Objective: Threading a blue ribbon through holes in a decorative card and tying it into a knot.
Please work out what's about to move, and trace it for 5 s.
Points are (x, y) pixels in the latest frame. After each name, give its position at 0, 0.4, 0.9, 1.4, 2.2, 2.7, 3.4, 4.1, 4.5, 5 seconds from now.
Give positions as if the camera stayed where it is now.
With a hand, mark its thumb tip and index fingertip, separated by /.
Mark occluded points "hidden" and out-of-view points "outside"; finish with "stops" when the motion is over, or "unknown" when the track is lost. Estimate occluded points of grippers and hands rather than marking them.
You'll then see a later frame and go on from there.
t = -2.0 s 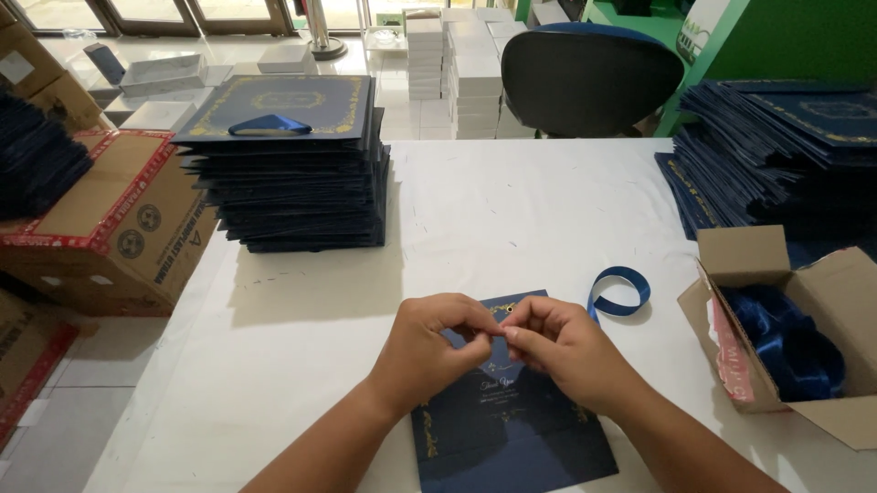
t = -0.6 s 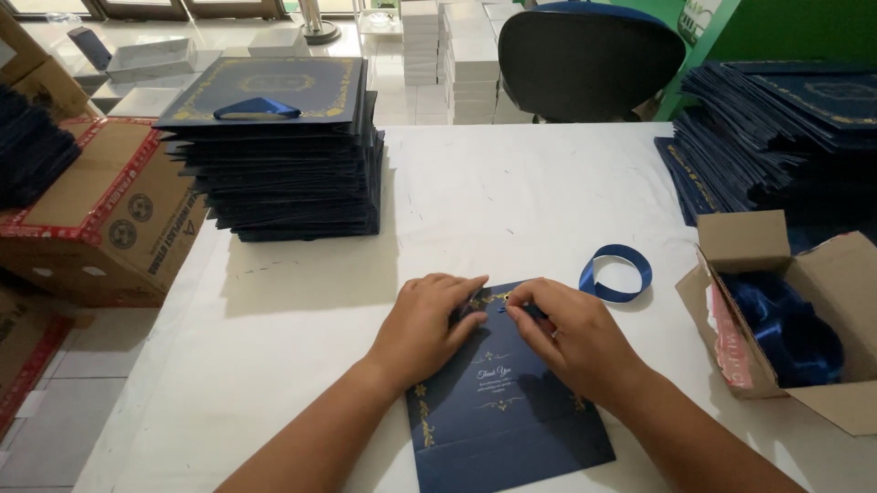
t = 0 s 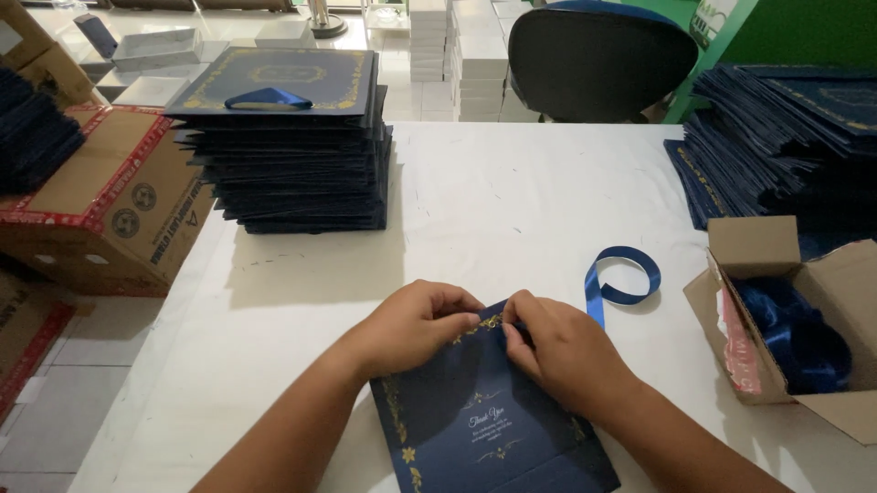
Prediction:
navy gift bag with gold border: (493, 415) (497, 421) (499, 425) (493, 435) (491, 420) (497, 418) (491, 413) (475, 425) (463, 432) (471, 427)
blue satin ribbon: (603, 270) (603, 270) (603, 273) (597, 275) (587, 296) (487, 269) (407, 259) (423, 268) stops
left hand: (476, 318)/(489, 328) (469, 322)/(493, 332) (442, 329)/(488, 333) (482, 341)/(486, 348) (424, 274)/(425, 246) (496, 293)/(478, 298) (352, 193)/(366, 190) (396, 217)/(409, 222) (404, 225)/(417, 230) (408, 228)/(422, 232)
right hand: (507, 330)/(513, 327) (506, 335)/(515, 334) (500, 337)/(511, 334) (494, 342)/(503, 339) (539, 347)/(512, 293) (525, 298)/(515, 292) (478, 329)/(481, 272) (424, 461)/(425, 387) (426, 492)/(397, 365) (424, 445)/(401, 366)

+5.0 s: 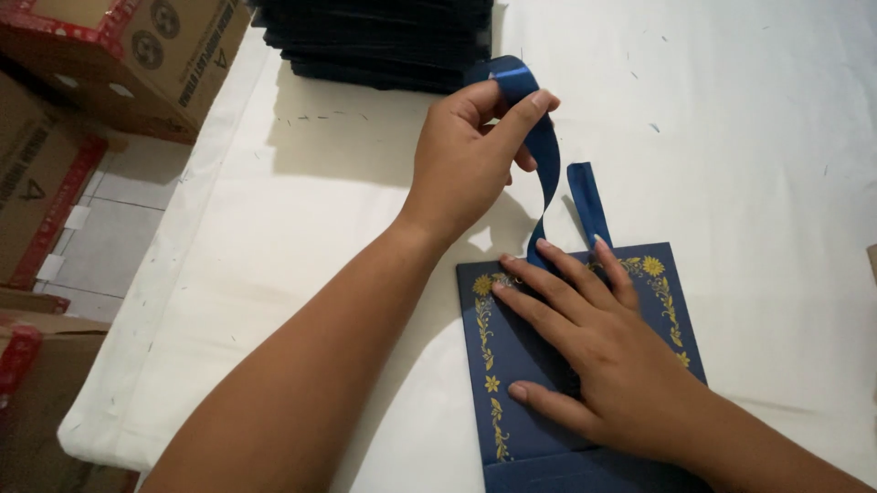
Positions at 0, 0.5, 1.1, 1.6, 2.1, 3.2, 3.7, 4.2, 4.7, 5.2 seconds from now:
navy gift bag with gold border: (562, 373) (563, 375) (561, 393) (594, 373) stops
blue satin ribbon: (547, 157) (549, 159) (548, 159) (570, 136) (550, 146) (652, 231) (686, 256) (678, 261) (647, 258) (649, 258)
left hand: (545, 97)/(557, 107) (549, 99)/(560, 109) (549, 99)/(561, 109) (559, 65)/(575, 54) outside (696, 240)/(657, 238) (690, 240)/(672, 248) (697, 255)/(712, 182) (650, 233)/(656, 235) (634, 238)/(645, 240)
right hand: (507, 386)/(491, 289) (503, 438)/(491, 289) (512, 347)/(499, 288) (576, 282)/(598, 201) (644, 255)/(641, 269) (677, 257)/(678, 206) (652, 269)/(690, 211) (689, 243)/(686, 237) (668, 235)/(663, 231) (665, 240)/(656, 235)

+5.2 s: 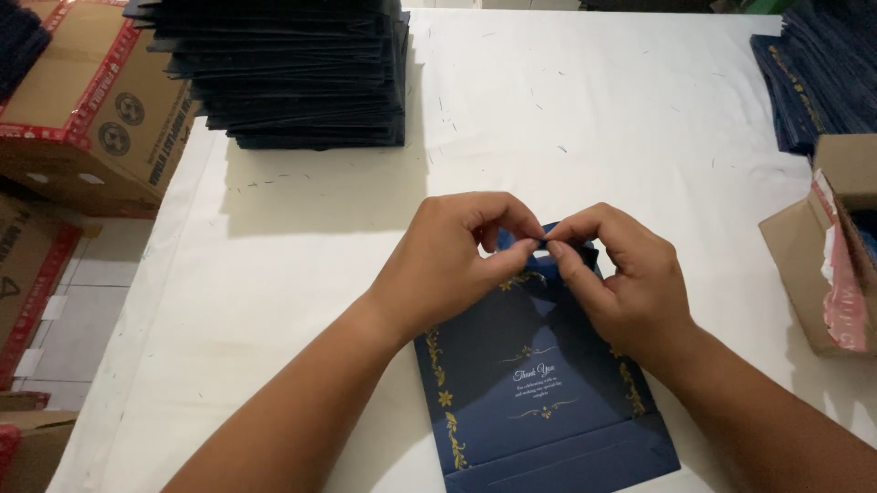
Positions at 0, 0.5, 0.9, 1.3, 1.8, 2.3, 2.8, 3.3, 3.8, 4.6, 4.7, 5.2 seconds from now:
navy gift bag with gold border: (536, 370) (536, 370) (536, 370) (536, 370) (536, 370) (552, 389) (573, 364) (579, 371) (582, 375) stops
blue satin ribbon: (547, 260) (547, 271) (547, 271) (548, 272) (540, 257) (541, 253) (616, 222) (608, 227) (602, 230) (600, 233) (601, 233) (614, 229)
left hand: (528, 246)/(537, 246) (530, 243)/(547, 244) (523, 250)/(544, 255) (539, 246)/(533, 267) (482, 258)/(465, 266) (468, 298)/(459, 310) (533, 278)/(518, 278) (511, 281)/(529, 285) (515, 296)/(526, 291) (514, 300)/(522, 297) (517, 300)/(521, 296) (513, 286)/(522, 288)
right hand: (559, 244)/(553, 240) (563, 248)/(558, 242) (558, 241)/(550, 246) (558, 246)/(551, 237) (556, 252)/(554, 251) (547, 269)/(550, 267) (548, 307)/(555, 313) (543, 308)/(556, 315) (538, 309)/(546, 316) (533, 311)/(546, 321) (530, 313)/(545, 322) (538, 301)/(566, 318)

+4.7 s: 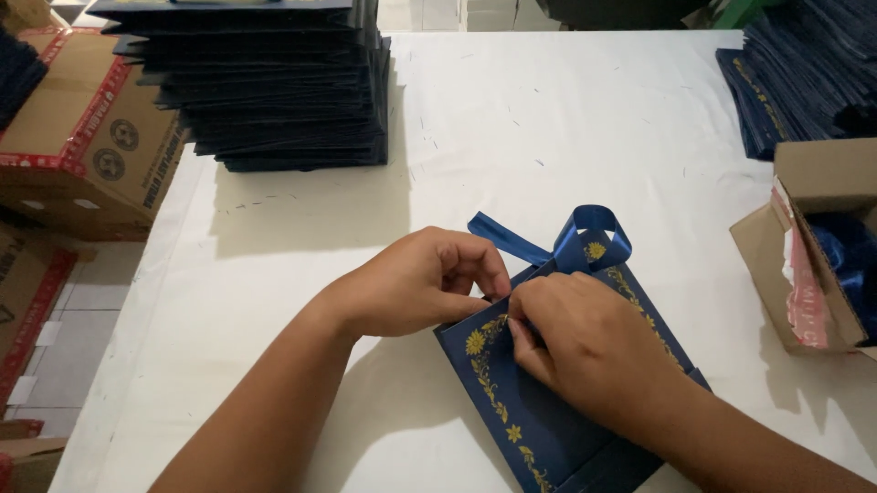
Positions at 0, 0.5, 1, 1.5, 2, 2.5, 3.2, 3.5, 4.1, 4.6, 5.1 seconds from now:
navy gift bag with gold border: (565, 385) (564, 383) (570, 388) (555, 419) stops
blue satin ribbon: (574, 242) (585, 239) (587, 260) (533, 303) (537, 343) (525, 328) (523, 323) (523, 322) (529, 311) (532, 248) (534, 240)
left hand: (496, 309)/(499, 305) (492, 296)/(500, 297) (430, 226)/(423, 205) (475, 265)/(423, 299) (475, 276)/(460, 277) (498, 244)/(451, 268) (496, 252)/(460, 265) (481, 227)/(470, 235) (449, 183)/(460, 155) (520, 222)/(531, 189) (524, 230)/(466, 137)
right hand: (510, 322)/(524, 329) (515, 310)/(543, 326) (479, 383)/(496, 259) (580, 231)/(583, 242) (553, 271)/(561, 280) (561, 228)/(576, 263) (562, 225)/(567, 239) (543, 238)/(552, 237) (552, 233)/(545, 199) (529, 237)/(521, 234) (526, 241)/(516, 221)

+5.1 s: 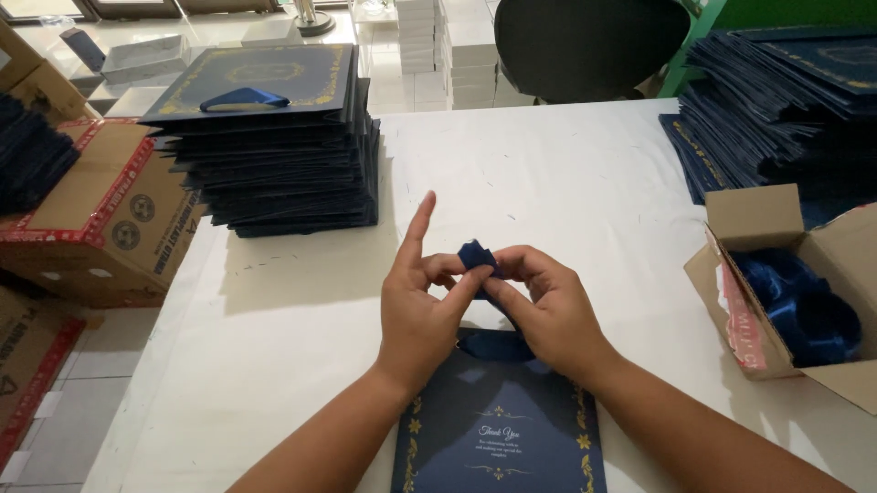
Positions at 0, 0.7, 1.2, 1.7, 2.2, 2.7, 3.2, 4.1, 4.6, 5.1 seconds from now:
blue satin ribbon: (491, 281) (500, 297) (502, 308) (499, 305) (498, 300) (490, 295) (504, 299) (497, 327) (482, 314) (479, 296)
left hand: (481, 273)/(428, 200) (465, 264)/(487, 258) (485, 290)/(495, 261) (485, 288)/(501, 263) (478, 278)/(489, 262) (474, 281)/(481, 261) (477, 285)/(487, 260) (499, 305)/(506, 292) (461, 258)/(474, 255) (449, 244)/(458, 241)
right hand: (487, 282)/(479, 266) (489, 277)/(486, 277) (482, 287)/(479, 291) (490, 288)/(487, 290) (489, 282)/(484, 287) (487, 286)/(483, 286) (494, 279)/(486, 285) (490, 301)/(492, 308) (488, 313)/(483, 319) (485, 306)/(480, 295)

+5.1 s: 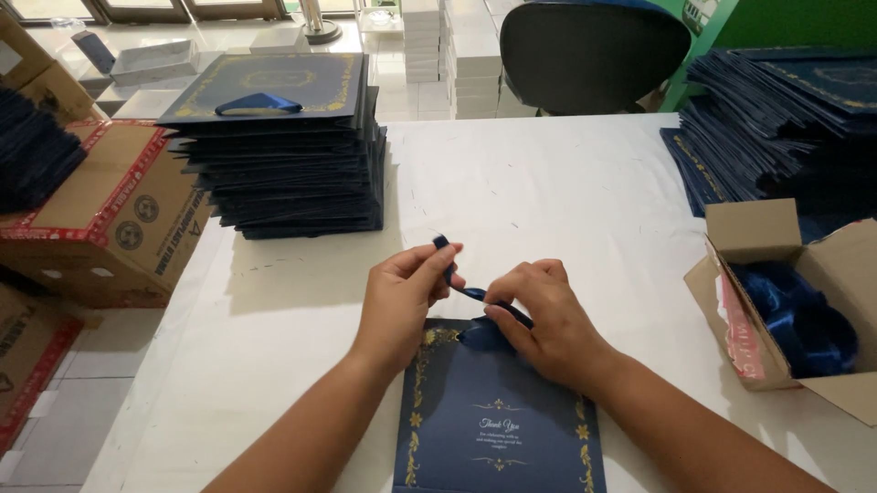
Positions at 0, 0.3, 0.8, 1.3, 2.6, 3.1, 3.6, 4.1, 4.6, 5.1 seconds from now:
navy gift bag with gold border: (499, 418) (530, 402) (514, 418) (512, 424) (516, 427) (525, 423) stops
blue satin ribbon: (482, 301) (482, 292) (470, 323) (463, 328) (464, 331) (477, 329) (477, 322) (480, 329) (488, 328) (494, 322)
left hand: (454, 250)/(462, 246) (462, 277)/(439, 231) (460, 315)/(485, 257) (452, 329)/(496, 263) (454, 324)/(454, 227) (479, 308)/(477, 223) (475, 309)/(483, 236) (474, 310)/(462, 207) (476, 297)/(446, 221) (485, 287)/(486, 256)
right hand: (488, 311)/(483, 300) (489, 296)/(494, 301) (477, 314)/(478, 328) (479, 322)/(470, 333) (478, 326)/(478, 329) (496, 304)/(491, 317) (502, 307)/(486, 305) (478, 306)/(473, 276) (496, 298)/(490, 289) (500, 291)/(494, 285)

